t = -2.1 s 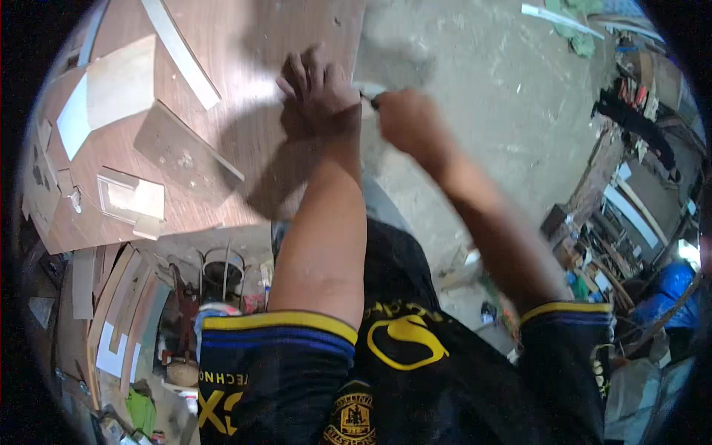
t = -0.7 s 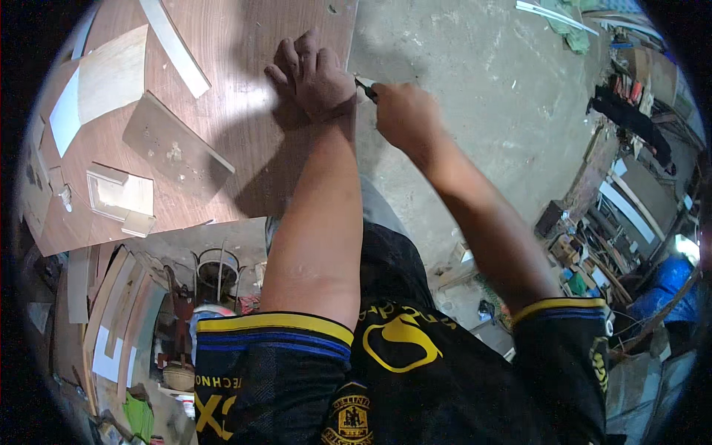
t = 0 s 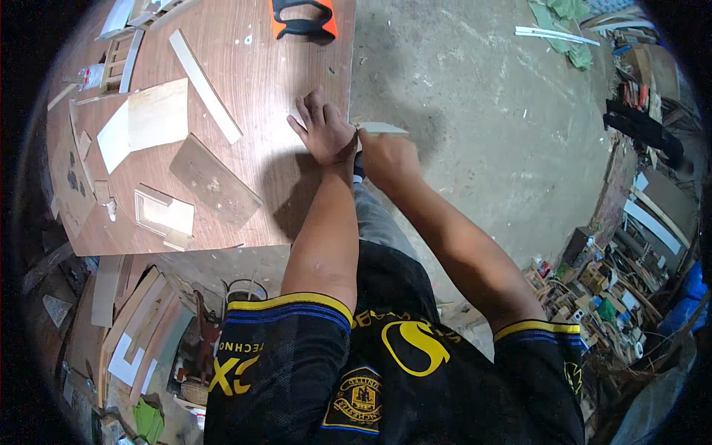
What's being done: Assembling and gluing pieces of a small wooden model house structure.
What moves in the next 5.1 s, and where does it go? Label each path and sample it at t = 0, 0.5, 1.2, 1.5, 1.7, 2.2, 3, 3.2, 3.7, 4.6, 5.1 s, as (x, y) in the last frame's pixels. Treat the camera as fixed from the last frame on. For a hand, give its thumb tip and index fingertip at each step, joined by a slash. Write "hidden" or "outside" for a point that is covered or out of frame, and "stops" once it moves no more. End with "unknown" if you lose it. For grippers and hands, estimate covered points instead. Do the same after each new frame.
dark-handled utility knife: hidden hidden (365, 130) (370, 135) (370, 134) (363, 132) (372, 134) (370, 136) (364, 140) (370, 147) (370, 147)
right hand: (369, 150)/(372, 146) (367, 145)/(369, 147) (377, 144)/(385, 147) (379, 141)/(386, 146) (387, 149)/(396, 155) (371, 138)/(381, 143) (380, 146)/(393, 151) (371, 133)/(376, 138) (376, 152)/(370, 135) (422, 211)/(418, 210) (432, 210)/(428, 211)

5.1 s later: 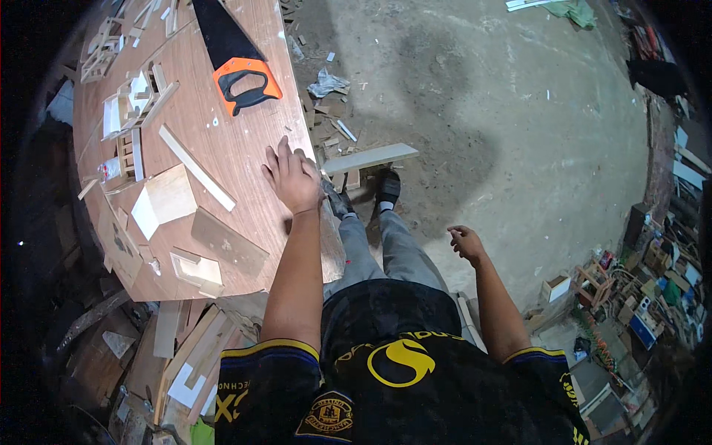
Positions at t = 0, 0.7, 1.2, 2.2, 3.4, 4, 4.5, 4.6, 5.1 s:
right hand: (451, 231)/(448, 231) (406, 223)/(402, 212) (487, 248)/(469, 240) (403, 196)/(380, 192) (448, 152)/(441, 186) (424, 142)/(422, 167) (332, 199)/(355, 201) (336, 194)/(354, 203) (353, 175)/(365, 178)

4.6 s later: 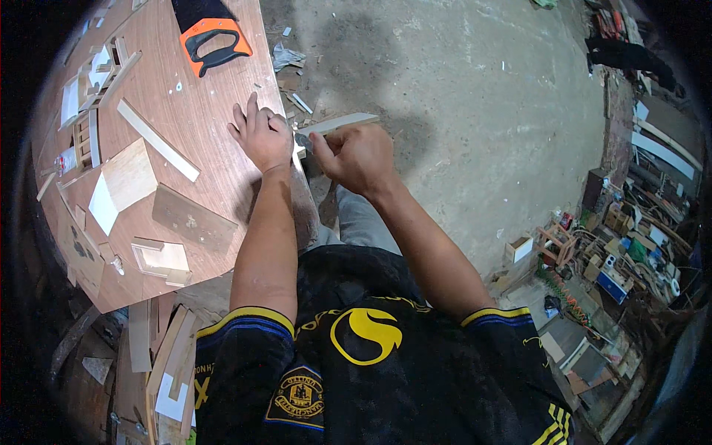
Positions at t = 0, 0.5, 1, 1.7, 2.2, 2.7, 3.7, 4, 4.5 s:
dark-handled utility knife: (304, 141) (304, 141) (312, 147) (309, 149) (311, 151) (312, 154) (309, 144) (308, 144) (309, 136)
left hand: (271, 117)/(272, 117) (272, 117)/(272, 118) (273, 117)/(274, 118) (239, 125)/(250, 124) (247, 129)/(246, 141) (243, 129)/(251, 141) (286, 107)/(274, 84) (289, 116)/(287, 101) (287, 114)/(280, 95)
right hand: (315, 140)/(332, 151) (330, 122)/(341, 127) (307, 156)/(307, 137) (308, 155)/(301, 142) (307, 156)/(301, 142) (308, 160)/(302, 146) (322, 150)/(317, 145) (319, 154)/(318, 150) (317, 149)/(322, 151)

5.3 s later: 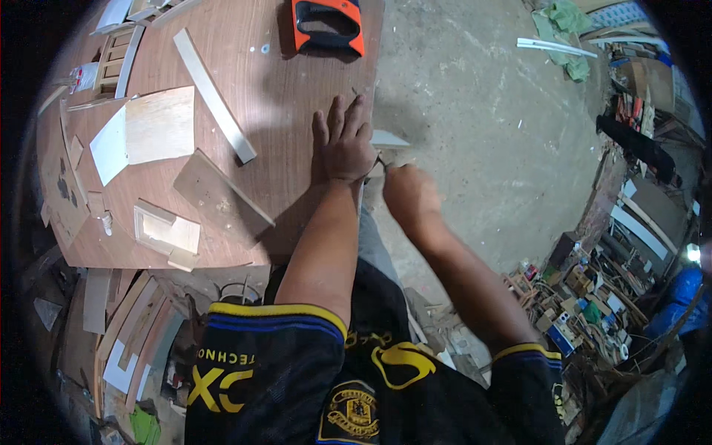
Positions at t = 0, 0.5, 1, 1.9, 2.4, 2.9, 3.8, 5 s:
left hand: (364, 134)/(365, 125) (363, 130)/(364, 121) (365, 129)/(364, 121) (363, 129)/(365, 104) (365, 127)/(364, 106) (367, 128)/(363, 103) stops
right hand: (394, 178)/(394, 185) (395, 175)/(395, 179) (397, 171)/(398, 175) (395, 168)/(396, 173) (397, 165)/(399, 170) (395, 164)/(398, 169) (400, 165)/(402, 167) (398, 161)/(400, 161)

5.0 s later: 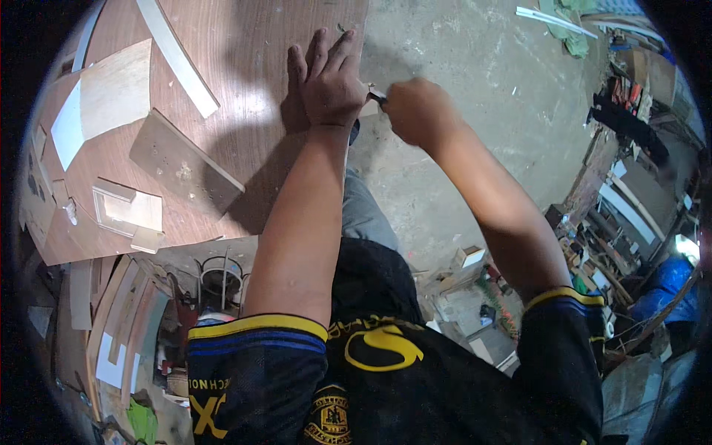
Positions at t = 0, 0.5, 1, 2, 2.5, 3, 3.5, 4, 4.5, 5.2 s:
left hand: (362, 73)/(357, 42) (348, 63)/(349, 44) (345, 68)/(349, 42) (350, 69)/(350, 51) (350, 66)/(352, 38) stops
right hand: (392, 109)/(394, 110) (381, 118)/(381, 118) (380, 124)/(380, 129) (384, 120)/(386, 127) (391, 120)/(392, 126) (391, 114)/(387, 122) (388, 114)/(389, 119) (397, 118)/(397, 123) (389, 112)/(390, 121) (390, 115)/(389, 122)

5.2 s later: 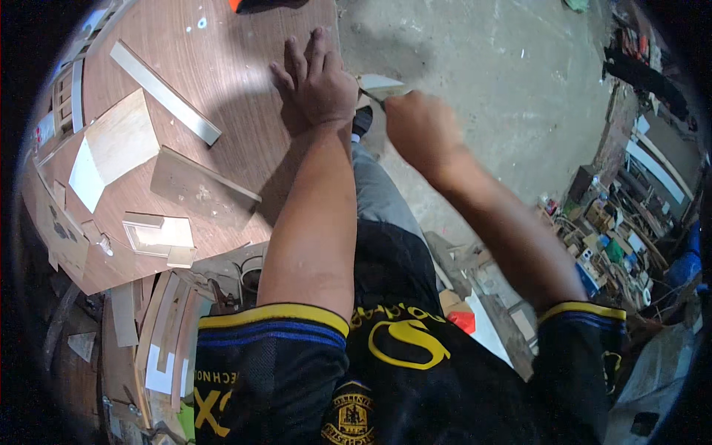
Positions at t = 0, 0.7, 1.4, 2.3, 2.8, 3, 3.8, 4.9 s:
dark-handled utility knife: (377, 101) (372, 100) (362, 96) (366, 100) (362, 99) (367, 101) (362, 99) (356, 124)
left hand: (336, 62)/(332, 43) (337, 66)/(333, 39) (334, 60)/(330, 41) (335, 62)/(330, 40) (337, 64)/(335, 49) (340, 63)/(331, 43) (338, 63)/(336, 45) (318, 62)/(317, 60)
right hand: (381, 108)/(384, 114) (388, 111)/(387, 115) (372, 113)/(376, 116) (375, 110)/(381, 116) (376, 115)/(382, 118) (374, 116)/(377, 118) (363, 114)/(372, 113) (426, 184)/(421, 180)

